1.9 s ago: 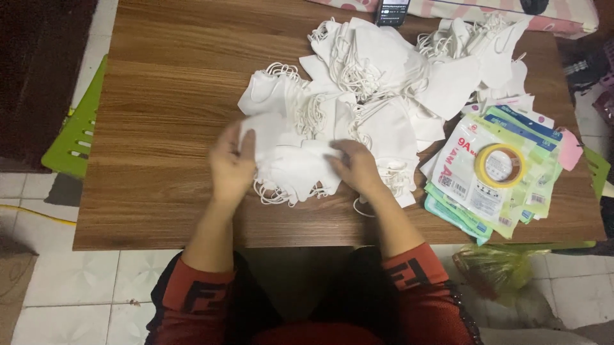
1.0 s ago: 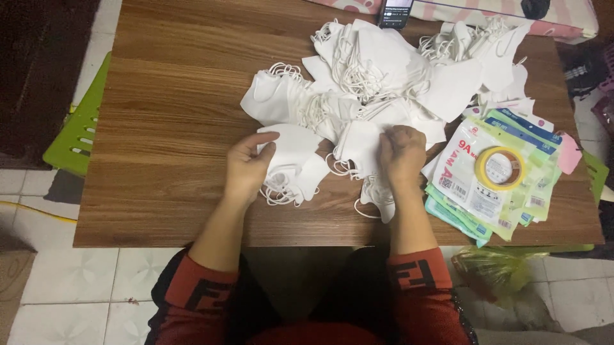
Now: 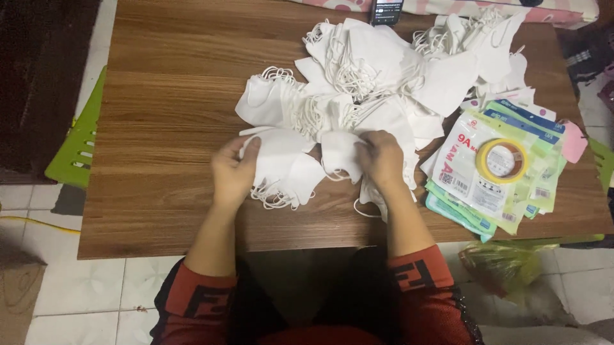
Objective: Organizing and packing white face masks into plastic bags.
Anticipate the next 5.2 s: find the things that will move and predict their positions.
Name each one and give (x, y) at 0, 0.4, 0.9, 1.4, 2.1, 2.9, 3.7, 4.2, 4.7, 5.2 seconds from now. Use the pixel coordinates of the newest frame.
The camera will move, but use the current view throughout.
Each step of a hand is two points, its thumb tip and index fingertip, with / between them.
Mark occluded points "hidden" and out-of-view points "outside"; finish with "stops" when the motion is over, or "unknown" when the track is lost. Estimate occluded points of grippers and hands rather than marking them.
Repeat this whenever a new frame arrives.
stack of white face masks: (283, 163) (287, 167) (285, 171) (300, 181) (293, 173) (263, 156) (282, 159) (293, 167) (302, 175) (301, 168)
white face mask: (342, 153) (362, 138) (324, 163) (306, 179) hidden hidden hidden hidden hidden hidden
white face mask: hidden hidden hidden hidden hidden hidden (369, 130) (365, 135) (307, 173) hidden
left hand: (256, 142)/(258, 139) (261, 145)/(264, 145) (272, 148)/(277, 149) (284, 157)/(289, 157) (277, 160)/(275, 136) (234, 137)/(233, 137) (254, 144)/(253, 143) (273, 149)/(275, 149) (283, 153)/(285, 153) (277, 150)/(278, 150)
right hand: (359, 147)/(362, 135) (389, 136)/(392, 134) (347, 147)/(350, 144) (323, 163)/(325, 159) (390, 130)/(391, 124) (312, 157)/(317, 153) (373, 139)/(396, 117) (381, 132)/(392, 126) (316, 162)/(326, 157) (372, 137)/(396, 114)

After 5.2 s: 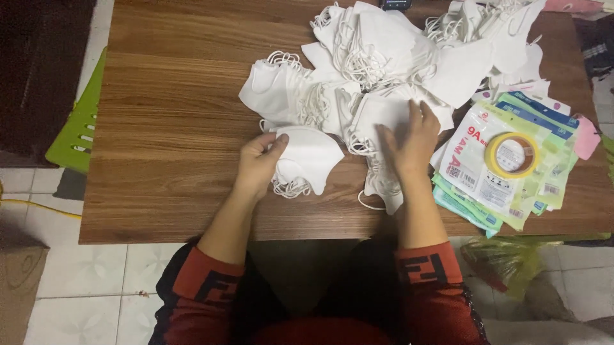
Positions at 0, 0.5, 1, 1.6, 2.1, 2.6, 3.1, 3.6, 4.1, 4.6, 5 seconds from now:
stack of white face masks: (307, 158) (305, 156) (298, 156) (310, 169) (289, 158) (311, 170) (308, 169) (311, 170) (310, 171) (312, 165) (292, 149)
white face mask: (376, 123) (378, 125) (349, 150) (317, 166) (339, 159) hidden hidden hidden hidden hidden hidden
white face mask: hidden hidden hidden hidden hidden hidden (373, 120) (317, 165) hidden hidden hidden
white face mask: hidden hidden hidden hidden hidden hidden hidden hidden (379, 119) (322, 152) hidden
left hand: (283, 138)/(284, 139) (289, 147)/(279, 123) (292, 144)/(291, 140) (298, 148)/(292, 149) (280, 135)/(280, 141) (300, 153)/(292, 144) (293, 157)/(301, 148) (295, 147)/(295, 148) (294, 148)/(291, 149) (290, 137)/(291, 146) (280, 138)/(270, 126)
right hand: (381, 128)/(407, 105) (383, 131)/(404, 113) (364, 133)/(373, 123) (325, 160)/(334, 139) (355, 151)/(357, 138) (353, 138)/(358, 129) (387, 126)/(401, 111) (330, 149)/(333, 146) (382, 133)/(403, 109) (334, 144)/(341, 134) (332, 164)/(327, 126)

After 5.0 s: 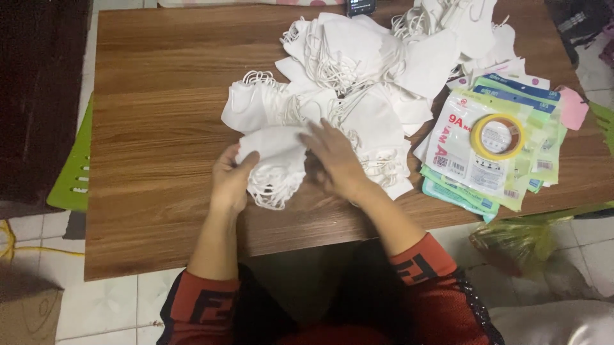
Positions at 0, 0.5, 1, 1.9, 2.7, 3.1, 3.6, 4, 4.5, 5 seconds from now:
stack of white face masks: (273, 163) (290, 173) (294, 179) (290, 164) (291, 165) (290, 165) (291, 165) (291, 167) stops
left hand: (260, 154)/(251, 144) (260, 155)/(274, 158) (258, 148)/(258, 139) (269, 151)/(274, 150) (266, 150)/(282, 147) (271, 151)/(286, 145) (267, 149)/(285, 145) (268, 151)/(288, 147) stops
right hand: (314, 171)/(301, 136) (307, 183)/(307, 163) (311, 181)/(305, 166) (320, 153)/(316, 135) (317, 158)/(321, 132) (313, 161)/(312, 143) (318, 152)/(321, 125) (319, 154)/(316, 131) (316, 158)/(315, 134) (312, 163)/(313, 139)

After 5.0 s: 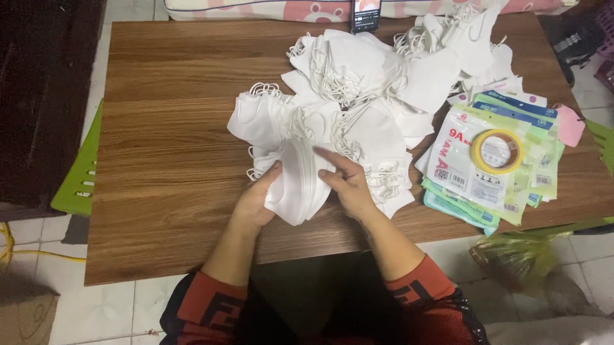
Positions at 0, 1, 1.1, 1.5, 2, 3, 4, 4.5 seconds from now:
stack of white face masks: (298, 180) (299, 180) (298, 180) (303, 181) (304, 179) (290, 161) (295, 183) (214, 131)
clear 9A mask bag: (464, 161) (464, 161) (464, 161) (464, 161) (464, 161) (464, 161) (464, 161) (473, 152)
left hand: (279, 160)/(295, 160) (281, 161)/(298, 161) (281, 160)/(298, 160) (284, 163)/(294, 159) (286, 162)/(294, 158) (296, 177)/(282, 162) (279, 164)/(272, 156) (240, 153)/(235, 146)
right hand: (320, 172)/(320, 148) (316, 184)/(320, 150) (317, 180)/(324, 145) (319, 176)/(327, 143) (320, 175)/(326, 142) (311, 180)/(325, 138) (321, 184)/(316, 157) (445, 191)/(449, 167)

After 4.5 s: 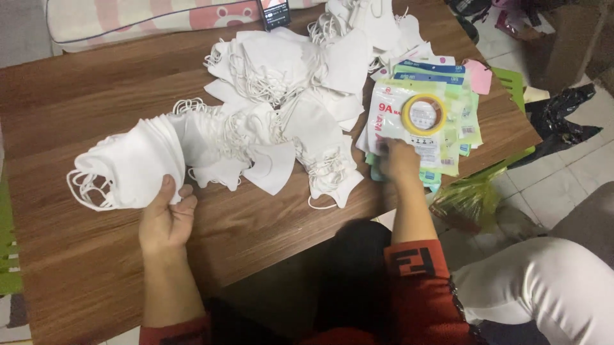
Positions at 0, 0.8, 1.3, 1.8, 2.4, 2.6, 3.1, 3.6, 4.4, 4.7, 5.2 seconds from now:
stack of white face masks: (131, 165) (47, 179) (224, 171) (291, 144) (295, 169) (296, 171) (292, 183) (239, 247) (241, 215) (243, 207) (251, 200)
clear 9A mask bag: (401, 123) (249, 200) (220, 236) (219, 233) (156, 221) (159, 220) (151, 236) (192, 224) (189, 218) (185, 189) (203, 187)
left hand: (168, 180)/(161, 174) (110, 179)/(100, 179) (235, 191)/(228, 182) (275, 211)/(252, 201) (212, 228)/(194, 204) (214, 231)/(201, 207) (218, 225)/(211, 215) (226, 207)/(224, 191) (227, 189)/(224, 179) (227, 189)/(223, 177) (240, 199)/(240, 188)
right hand: (386, 165)/(385, 142) (248, 181)/(245, 155) (252, 172)/(247, 159) (300, 148)/(305, 131) (320, 165)/(306, 135) (319, 167)/(305, 140) (315, 176)/(303, 161) (258, 240)/(239, 233) (257, 201)/(252, 184) (250, 195)/(250, 175) (251, 190)/(255, 169)

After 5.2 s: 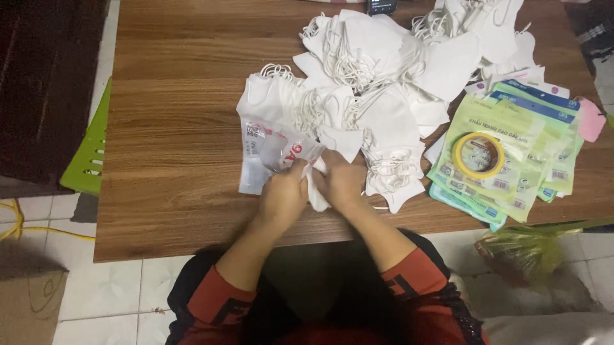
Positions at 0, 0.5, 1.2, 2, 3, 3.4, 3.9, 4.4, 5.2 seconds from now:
stack of white face masks: (315, 182) (290, 173) (300, 202) (272, 187) (141, 134) stops
clear 9A mask bag: (276, 156) (280, 168) (310, 215) (284, 179) (149, 129) stops
bunch of white face masks: (266, 95) (266, 95) (266, 95) (266, 95) (279, 100) (302, 53) (394, 101) (394, 108) (394, 108)
small bunch of white face masks: hidden hidden hidden (323, 111) (323, 111) (323, 111) (323, 111) (334, 109) (468, 52)
left hand: (303, 177)/(305, 167) (330, 191)/(331, 168) (297, 182)/(281, 179) (245, 144)/(247, 151) (88, 149)/(71, 145) (132, 146)/(126, 139) (154, 142)/(147, 137) (156, 140)/(152, 135) (170, 142)/(164, 138)
right hand: (314, 172)/(323, 153) (320, 163)/(316, 160) (367, 132)/(362, 133) (303, 167)/(307, 158) (233, 118)/(229, 87) (308, 77)/(316, 35) (368, 135)/(392, 89) (329, 146)/(320, 89) (487, 52)/(484, 43)

